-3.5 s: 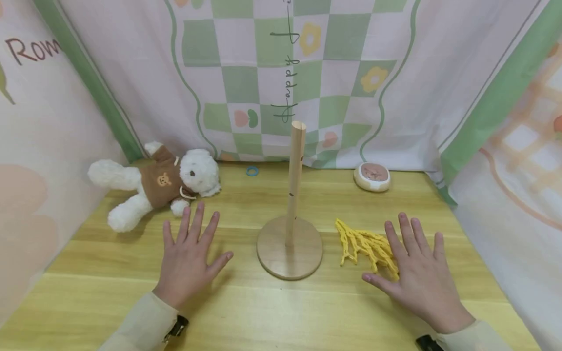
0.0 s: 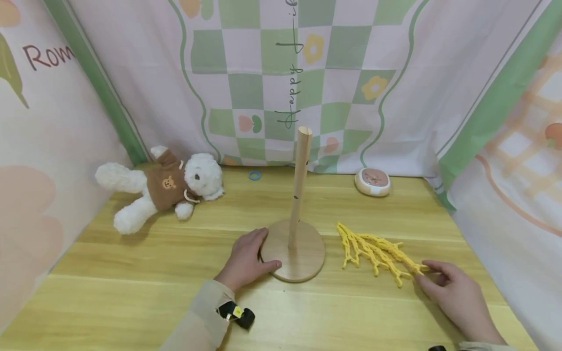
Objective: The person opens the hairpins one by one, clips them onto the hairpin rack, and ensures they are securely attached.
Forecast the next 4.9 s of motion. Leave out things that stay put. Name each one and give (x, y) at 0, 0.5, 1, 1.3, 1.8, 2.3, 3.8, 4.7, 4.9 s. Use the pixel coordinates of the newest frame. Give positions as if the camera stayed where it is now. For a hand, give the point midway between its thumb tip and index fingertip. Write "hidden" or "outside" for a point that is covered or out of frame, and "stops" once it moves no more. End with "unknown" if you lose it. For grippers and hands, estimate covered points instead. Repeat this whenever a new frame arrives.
yellow branch-shaped hairpin: (398, 253) (389, 249) (369, 249) (360, 250) (347, 251) (333, 253) (316, 251) (305, 247) (305, 247)
right hand: (431, 269) (417, 264) (395, 263) (387, 263) (373, 264) (359, 265) (340, 260) (331, 252) (330, 251)

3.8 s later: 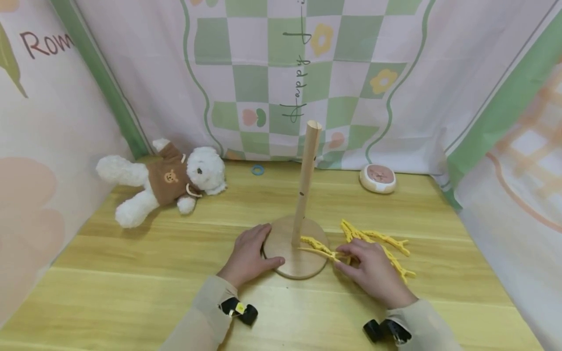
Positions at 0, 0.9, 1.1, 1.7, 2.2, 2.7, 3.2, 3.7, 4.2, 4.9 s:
yellow branch-shaped hairpin: (321, 249) (309, 244) (309, 244) (305, 243) (301, 245) stops
right hand: (345, 258) (335, 249) (335, 249) (330, 248) (324, 247) (324, 248) (328, 248) (349, 251) (374, 254) (406, 262)

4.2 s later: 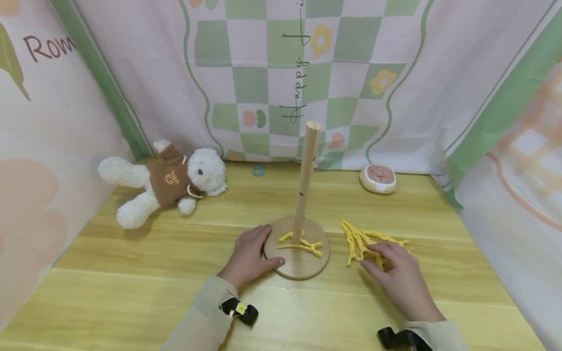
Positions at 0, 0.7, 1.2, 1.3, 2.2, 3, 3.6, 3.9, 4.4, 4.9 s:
yellow branch-shaped hairpin: (392, 260) (392, 260) (394, 261) (395, 262) (407, 256) (378, 254) (352, 249) (342, 247) (332, 245) (325, 244)
right hand: (374, 255) (406, 262) (419, 273) (421, 275) (432, 273) (403, 267) (382, 264) (371, 260) (360, 258) (351, 256)

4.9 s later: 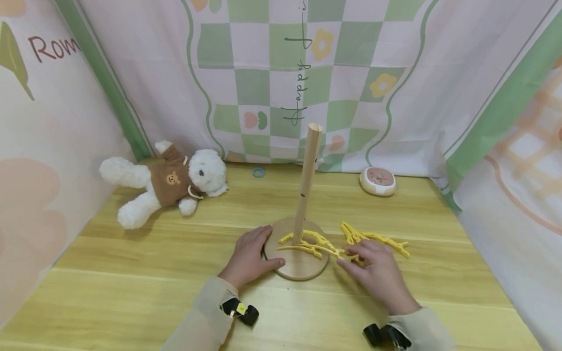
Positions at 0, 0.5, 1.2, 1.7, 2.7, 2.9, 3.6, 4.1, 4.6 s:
yellow branch-shaped hairpin: (326, 245) (320, 243) (318, 242) (312, 241) (306, 241) stops
right hand: (351, 257) (346, 254) (344, 251) (339, 250) (332, 246) (328, 245) (331, 242) (351, 243) (377, 244)

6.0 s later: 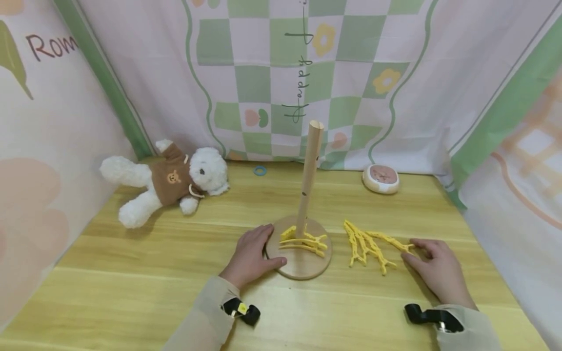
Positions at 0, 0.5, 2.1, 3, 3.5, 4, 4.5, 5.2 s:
yellow branch-shaped hairpin: (392, 241) (389, 232) (338, 233) (324, 233) (314, 233) (312, 233) (307, 233) (305, 233)
right hand: (417, 246) (413, 241) (365, 249) (349, 243) (341, 241) (342, 239) (335, 239) (329, 236)

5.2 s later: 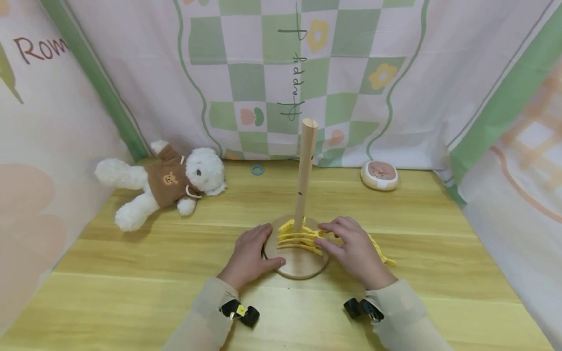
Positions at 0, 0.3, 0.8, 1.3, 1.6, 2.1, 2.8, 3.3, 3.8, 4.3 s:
yellow branch-shaped hairpin: hidden hidden hidden hidden hidden hidden (376, 245) (379, 244) (380, 240) (357, 237)
right hand: (327, 235) (328, 235) (334, 236) (346, 241) (354, 244) (371, 248) (392, 254) (400, 260) (400, 249) (381, 251)

